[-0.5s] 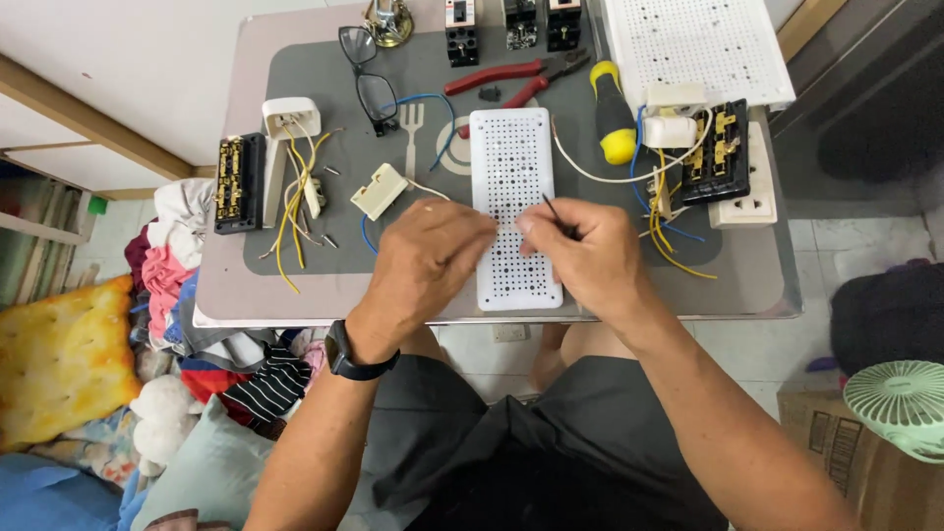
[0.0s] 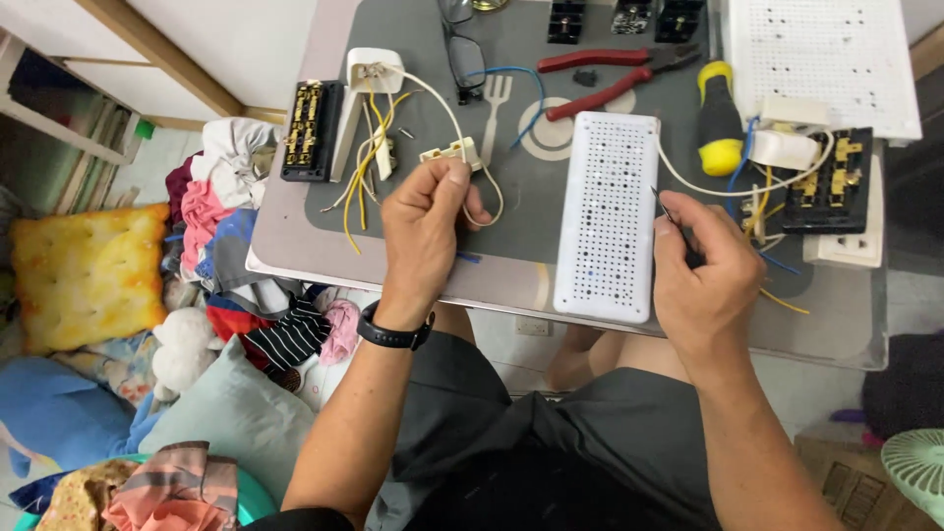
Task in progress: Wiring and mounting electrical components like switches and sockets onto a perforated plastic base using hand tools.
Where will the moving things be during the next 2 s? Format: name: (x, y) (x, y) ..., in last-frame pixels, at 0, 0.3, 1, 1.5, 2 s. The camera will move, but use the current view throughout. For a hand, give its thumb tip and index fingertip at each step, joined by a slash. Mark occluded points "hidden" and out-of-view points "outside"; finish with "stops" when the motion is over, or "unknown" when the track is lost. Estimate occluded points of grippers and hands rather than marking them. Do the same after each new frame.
cream switch with white and blue wires: (450, 155) (450, 156) (445, 141) (469, 152) (436, 141)
small black screwdriver: (680, 233) (662, 237) (632, 238) (645, 237) (655, 241)
left hand: (457, 167)/(473, 181) (435, 166)/(452, 175) (496, 198)/(490, 195) (460, 154)/(461, 155) (415, 129)/(432, 141)
right hand: (669, 220)/(664, 195) (649, 219)/(639, 203) (619, 221)/(608, 211) (628, 222)/(620, 210) (634, 225)/(623, 214)

